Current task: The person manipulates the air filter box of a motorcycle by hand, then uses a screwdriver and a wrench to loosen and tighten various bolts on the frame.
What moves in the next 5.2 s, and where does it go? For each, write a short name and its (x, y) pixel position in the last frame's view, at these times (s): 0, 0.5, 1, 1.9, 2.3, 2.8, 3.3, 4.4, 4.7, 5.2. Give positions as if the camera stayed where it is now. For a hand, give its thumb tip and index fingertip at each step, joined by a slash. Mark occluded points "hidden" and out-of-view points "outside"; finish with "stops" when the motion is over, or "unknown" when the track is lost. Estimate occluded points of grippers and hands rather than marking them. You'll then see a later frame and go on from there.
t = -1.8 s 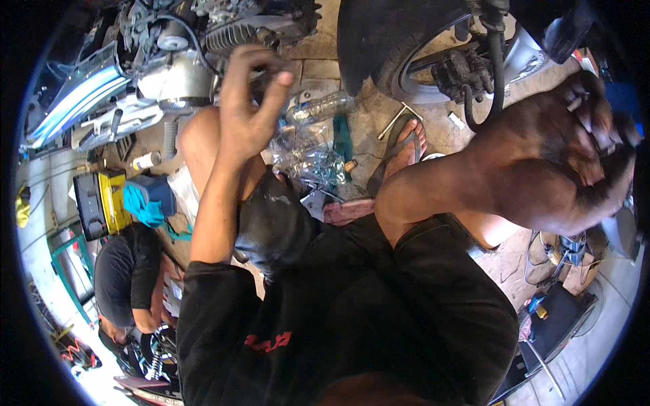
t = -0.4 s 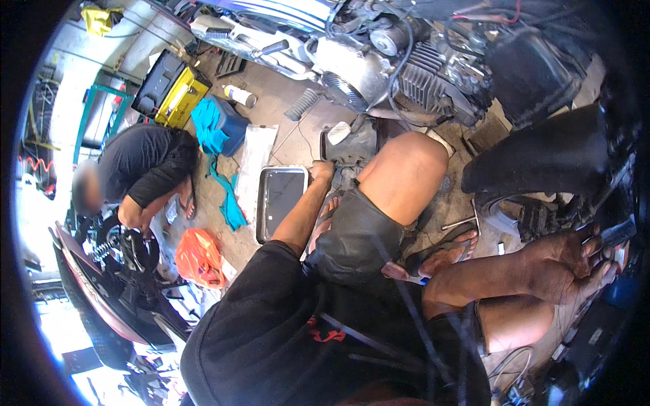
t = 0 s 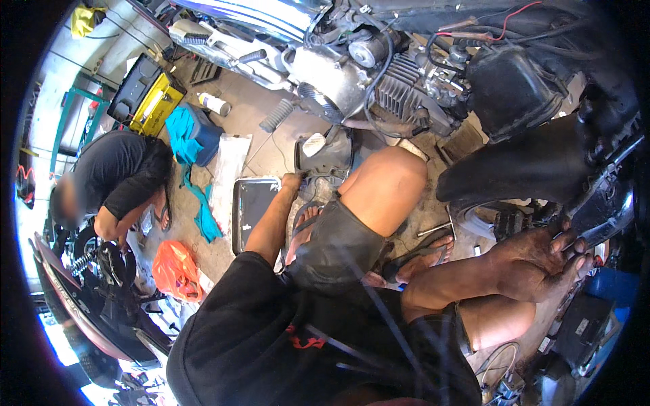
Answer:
black plastic air filter cover: (325, 157) (317, 153) (244, 170) (525, 307) (564, 251) (579, 208) (544, 148) (543, 116) (547, 119) (561, 129)
left hand: (304, 172)/(302, 180) (285, 169)/(288, 168) (172, 156)/(183, 134) (494, 264)/(545, 238) (443, 175)/(441, 156) (464, 164)/(467, 149) (476, 147)/(481, 143) (485, 154)/(484, 137) (496, 158)/(491, 131) (497, 165)/(495, 137)
right hand: (578, 268)/(586, 250) (578, 268)/(581, 253) (560, 228)/(563, 197) (494, 284)/(532, 217) (550, 306)/(583, 273) (513, 223)/(566, 227) (505, 166)/(564, 183) (575, 130)/(587, 118) (576, 128)/(587, 115) (587, 133)/(594, 123)

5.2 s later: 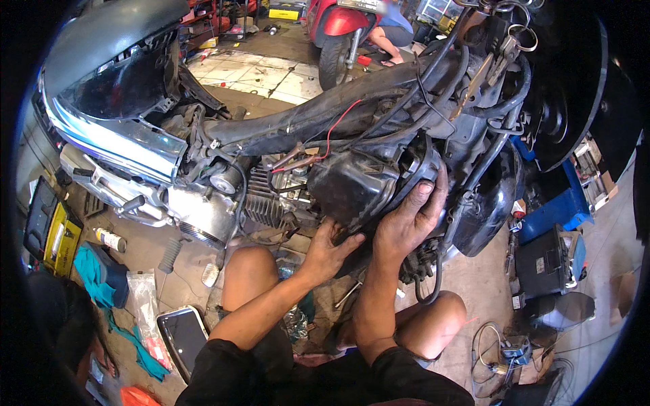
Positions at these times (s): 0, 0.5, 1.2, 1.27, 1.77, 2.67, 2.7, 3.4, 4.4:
black plastic air filter cover: (408, 178) (410, 182) (412, 179) (411, 179) (412, 180) (412, 187) (414, 188) (405, 199) (409, 193)
left hand: (362, 236)/(352, 212) (363, 238)/(353, 215) (358, 240)/(350, 213) (357, 240)/(349, 211) (356, 241)/(347, 213) (352, 244)/(341, 217) (352, 245)/(340, 219) (342, 244)/(334, 225) (341, 242)/(338, 225)

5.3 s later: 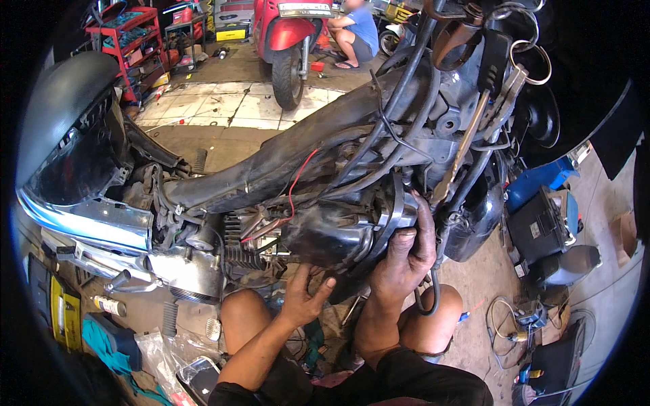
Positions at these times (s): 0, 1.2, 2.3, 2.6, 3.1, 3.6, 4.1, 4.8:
black plastic air filter cover: (387, 225) (392, 217) (361, 227) (362, 218) (335, 218) (322, 233) (313, 220) (337, 205)
left hand: (332, 281)/(323, 262) (327, 277)/(315, 263) (337, 264)/(304, 225) (359, 256)/(330, 197) (351, 237)/(323, 195) (351, 241)/(311, 203) (350, 245)/(314, 211) (366, 245)/(336, 202)
right hand: (403, 225)/(412, 197) (407, 230)/(406, 192) (403, 215)/(383, 177) (393, 229)/(379, 190) (350, 255)/(331, 227) (327, 259)/(314, 239) (328, 252)/(313, 237) (334, 256)/(305, 232)

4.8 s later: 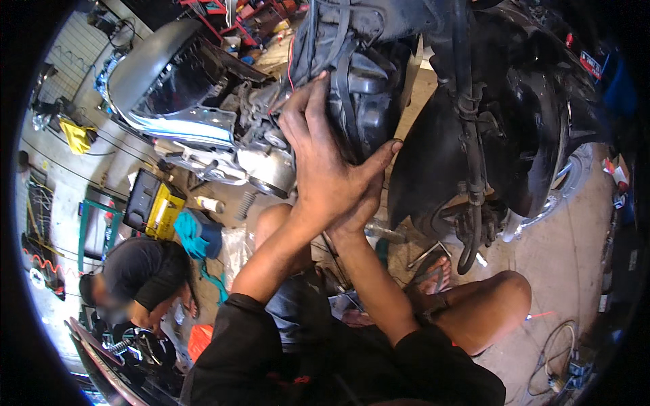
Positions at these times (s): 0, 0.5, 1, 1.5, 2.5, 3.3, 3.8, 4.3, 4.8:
black plastic air filter cover: (370, 101) (372, 101) (376, 105) (376, 115) hidden hidden hidden hidden hidden
left hand: (389, 145)/(325, 81) (390, 144)/(325, 76) (390, 132)/(330, 83) (391, 127)/(328, 82) (237, 303)/(235, 301) (269, 355)/(266, 355) (255, 296)/(251, 291) (278, 268)/(276, 260) (289, 255)/(288, 243)
right hand: (374, 161)/(358, 136) (371, 179)/(399, 145) (393, 123)/(404, 98) (405, 120)/(406, 93) (390, 181)/(378, 166) (318, 264)/(318, 259) (354, 270)/(354, 265) (336, 300)/(337, 290) (527, 386)/(544, 343)

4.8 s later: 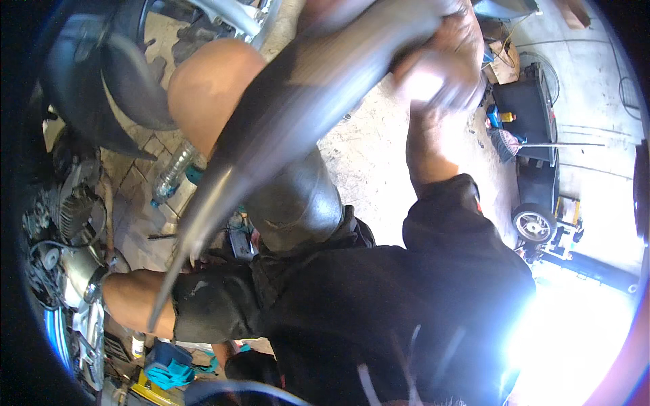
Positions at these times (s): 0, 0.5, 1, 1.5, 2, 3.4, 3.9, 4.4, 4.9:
long screwdriver with dark handle: (295, 112) (341, 99) (325, 124) (332, 127) hidden hidden hidden hidden hidden
left hand: (179, 281)/(167, 277) (144, 299)/(133, 291) (98, 337)/(90, 320) (103, 282)/(97, 259) (105, 264)/(102, 251) unknown
right hand: (473, 1)/outside (336, 103)/(340, 91) (314, 122)/(310, 113) (312, 123)/(308, 116) (307, 130)/(305, 121) unknown

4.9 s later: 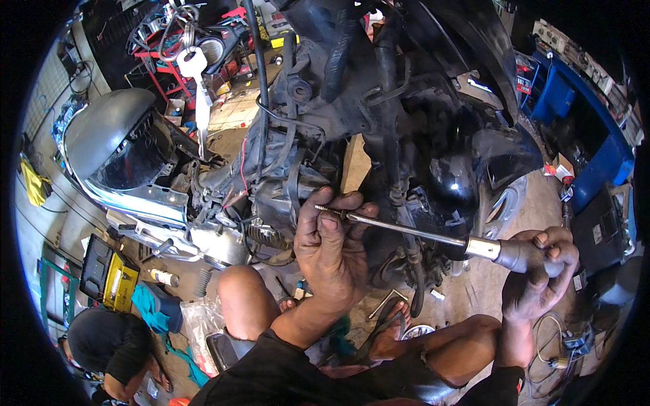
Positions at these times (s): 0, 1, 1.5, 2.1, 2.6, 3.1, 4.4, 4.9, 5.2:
long screwdriver with dark handle: (482, 249) (462, 271) (463, 251) (452, 254) (445, 240) (444, 235) (438, 232) (433, 233) (438, 225)
small metal screw: (329, 210) (332, 219) (340, 209) (330, 204) (328, 202) (329, 200) (347, 198) (349, 195) (347, 191)
left hand: (321, 223)/(323, 188) (326, 234)/(328, 197) (332, 221)/(347, 194) (327, 217)/(333, 192) (321, 210)/(331, 188) (324, 209)/(338, 192) (365, 217)/(378, 195) (358, 213)/(368, 192) (353, 208)/(368, 185)
right hand: (537, 278)/(548, 252) (489, 310)/(512, 307) (503, 285)/(513, 257) (480, 286)/(492, 278) (476, 270)/(488, 259) (478, 265)/(488, 252) (494, 244)/(494, 229) (486, 248)/(489, 229) (481, 255)/(511, 228)

